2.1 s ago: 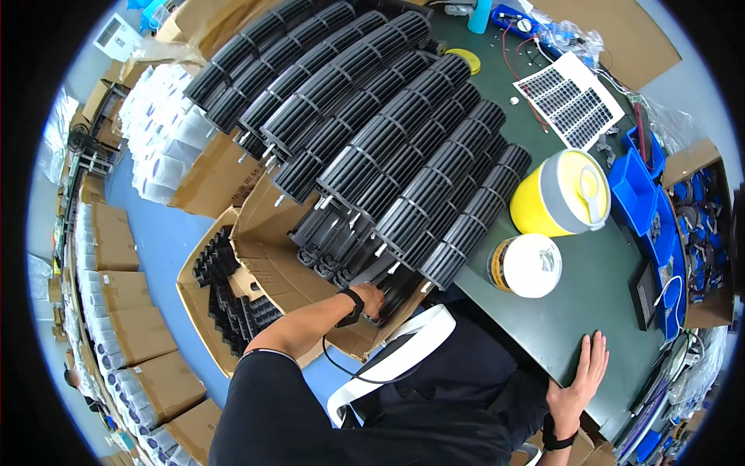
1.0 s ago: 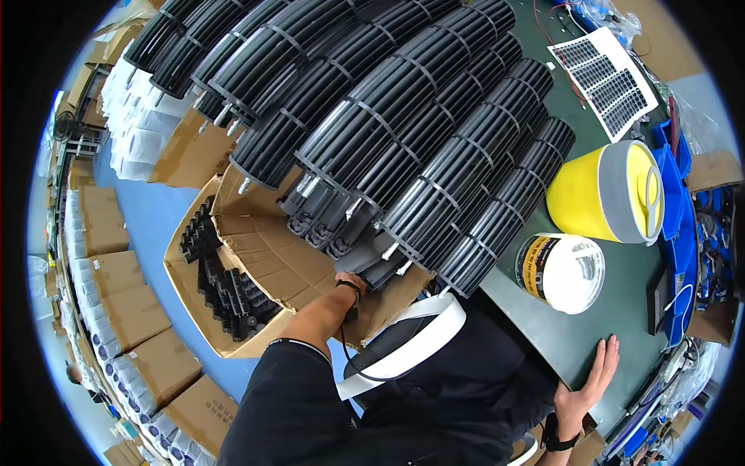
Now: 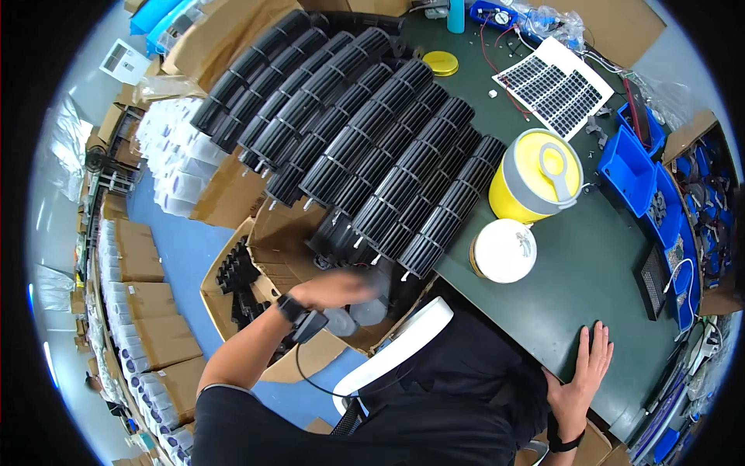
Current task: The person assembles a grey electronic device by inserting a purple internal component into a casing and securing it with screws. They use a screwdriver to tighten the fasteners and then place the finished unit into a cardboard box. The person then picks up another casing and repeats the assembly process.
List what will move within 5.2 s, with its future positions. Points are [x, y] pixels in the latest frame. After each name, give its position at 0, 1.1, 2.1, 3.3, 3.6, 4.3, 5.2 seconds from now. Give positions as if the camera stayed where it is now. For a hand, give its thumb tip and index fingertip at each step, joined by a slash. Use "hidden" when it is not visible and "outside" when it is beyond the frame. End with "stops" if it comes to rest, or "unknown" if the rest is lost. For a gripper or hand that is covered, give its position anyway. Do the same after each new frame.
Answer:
grey plastic fan casing: [369, 305] hidden [680, 330] [641, 332] [638, 335] [639, 328] [639, 328]
grey plastic fan casing: [339, 319] hidden [625, 377] [610, 377] [611, 375] [604, 368] [604, 368]

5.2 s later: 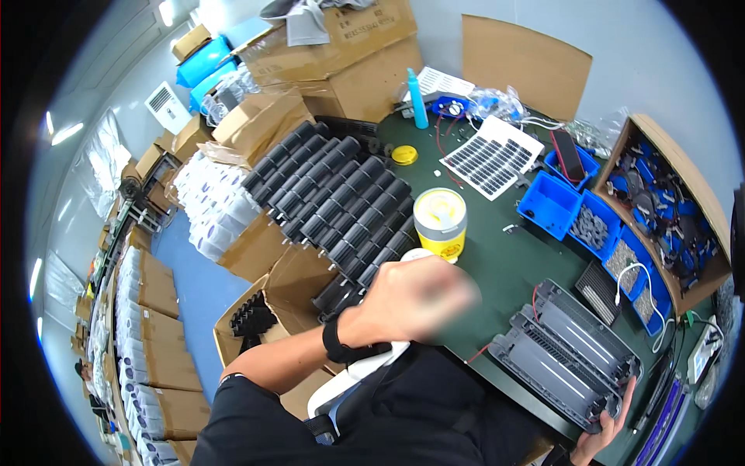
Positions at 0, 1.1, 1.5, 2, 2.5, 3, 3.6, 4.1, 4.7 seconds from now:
black cylindrical fan rotor: hidden [356, 195] [366, 195] [579, 313] [588, 340] stops
black cylindrical fan rotor: hidden [357, 186] [354, 191] [549, 338] [588, 289] [555, 380] [548, 373] [548, 372] [555, 375]
left hand: [456, 288]/[455, 281] [330, 222]/[312, 201] [322, 220]/[304, 208] [499, 301]/[523, 276] [548, 325]/[552, 296] [524, 378]/[538, 346] [521, 370]/[532, 341] [520, 369]/[534, 339] [533, 374]/[544, 347]
right hand: [607, 414]/[632, 377] [606, 416]/[631, 376] [599, 418]/[625, 377] [594, 421]/[624, 379] [589, 409]/[622, 373] [598, 399]/[619, 374] [597, 400]/[616, 370] [596, 400]/[619, 368] [604, 402]/[623, 366]

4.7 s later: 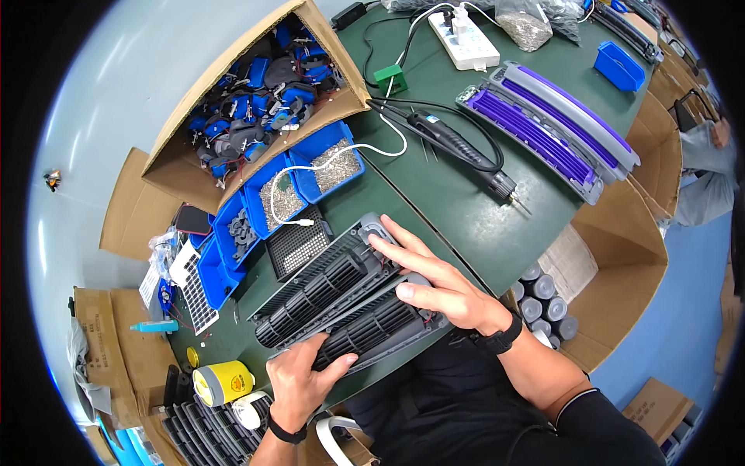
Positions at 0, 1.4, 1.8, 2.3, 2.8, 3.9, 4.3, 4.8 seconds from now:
grey plastic fan casing: [324, 283] [334, 277] [333, 277] [331, 276] [338, 275] stops
grey plastic fan casing: [370, 330] [365, 342] [364, 341] [364, 341] [364, 341] [358, 334] stops
black cylindrical fan rotor: [312, 301] [323, 293] [323, 291] [320, 289] [325, 283] [332, 277] stops
left hand: [352, 358]/[324, 340] [311, 330]/[284, 310] [309, 327]/[283, 307] [309, 322]/[286, 305] [301, 307]/[286, 297] [319, 300]/[301, 289] stops
right hand: [402, 296]/[376, 240] [395, 299]/[375, 240] [395, 300]/[373, 240] [395, 300]/[373, 240] [397, 299]/[391, 222] [415, 306]/[396, 223] [422, 302]/[400, 218] [418, 295]/[400, 218]

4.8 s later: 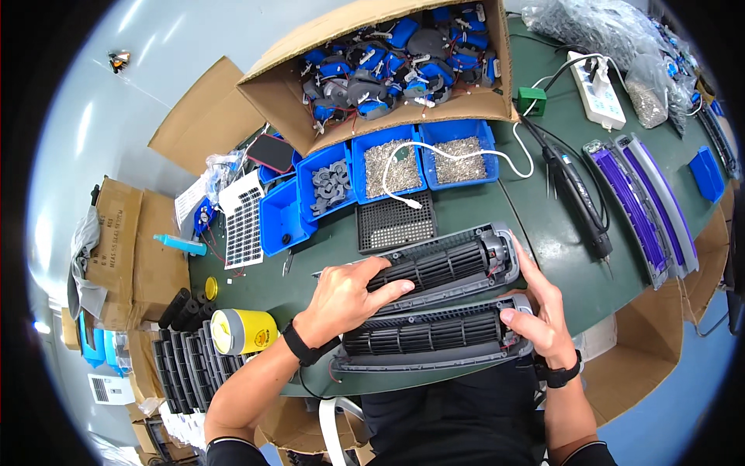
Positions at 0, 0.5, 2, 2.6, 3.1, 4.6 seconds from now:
grey plastic fan casing: [427, 270] [410, 266] [435, 264] stops
grey plastic fan casing: [431, 338] [430, 331] [447, 327] stops
small black rubber bushing: [286, 239] [286, 239] hidden hidden hidden [364, 278]
left hand: [404, 287]/[386, 267] [392, 315]/[389, 291] [324, 181]/[324, 165] [304, 208]/[308, 206] [309, 199]/[312, 193] [356, 290]/[345, 271]
right hand: [509, 317]/[511, 238] [505, 310]/[505, 242] [546, 326]/[535, 243] [550, 316]/[543, 232] [542, 311]/[538, 226] [551, 319]/[546, 240]

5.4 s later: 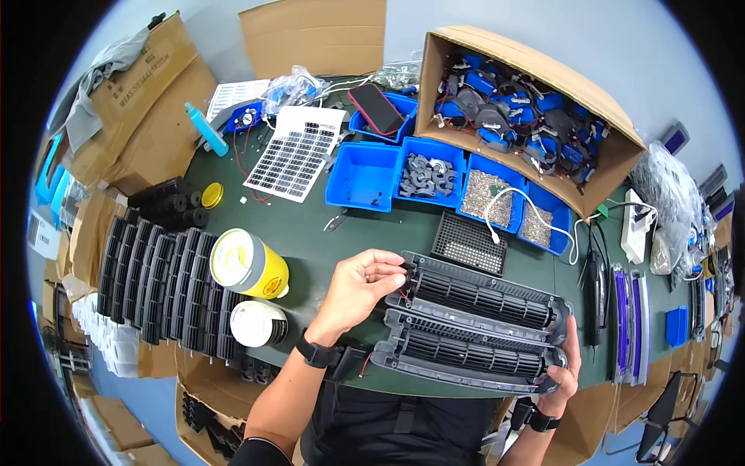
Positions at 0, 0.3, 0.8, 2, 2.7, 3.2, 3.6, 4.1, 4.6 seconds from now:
clear plastic bag of black parts: hidden hidden hidden [687, 271] [687, 271] [669, 253] [679, 265] [679, 262] [721, 257]
left hand: [401, 280]/[402, 261] [408, 280]/[407, 259] [405, 283]/[405, 266] [459, 374]/[499, 313] [446, 376]/[487, 311] [445, 382]/[458, 330] [447, 376]/[457, 331] [447, 375]/[458, 329] [443, 377]/[491, 321]
right hand: [555, 372]/[565, 315] [556, 372]/[569, 313] [548, 375]/[562, 318] [671, 377]/[695, 339] [702, 266]/[706, 270] [674, 238]/[677, 245] [689, 241]/[686, 247] [696, 241]/[696, 241] unknown

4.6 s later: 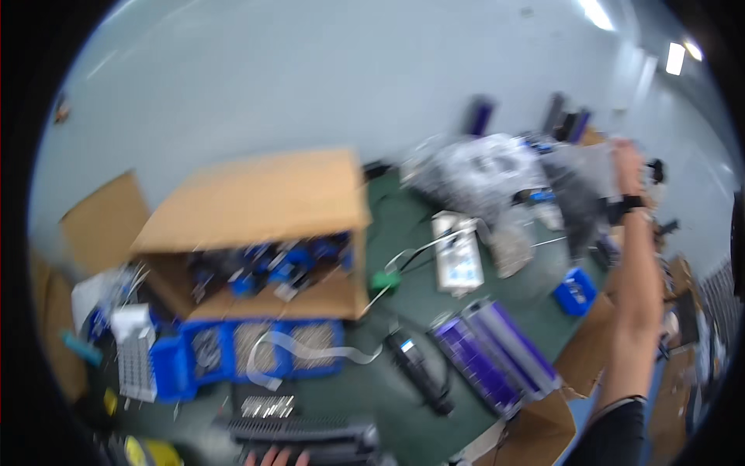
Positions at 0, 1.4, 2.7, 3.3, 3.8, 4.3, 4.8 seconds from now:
clear plastic bag of black parts: [580, 192] [250, 405] [300, 374] [300, 376] [303, 374] stops
left hand: outside/[305, 455] outside/[295, 461] [273, 371]/[253, 367] [287, 389]/[269, 334] [328, 382]/[310, 325] [320, 377]/[316, 332] [309, 362]/[308, 344]
right hand: [614, 146]/[616, 141] [250, 410]/[246, 407] [325, 399]/[348, 400] [326, 386]/[314, 354] [352, 372]/[324, 333] [349, 376]/[322, 344] [361, 376]/[332, 347]

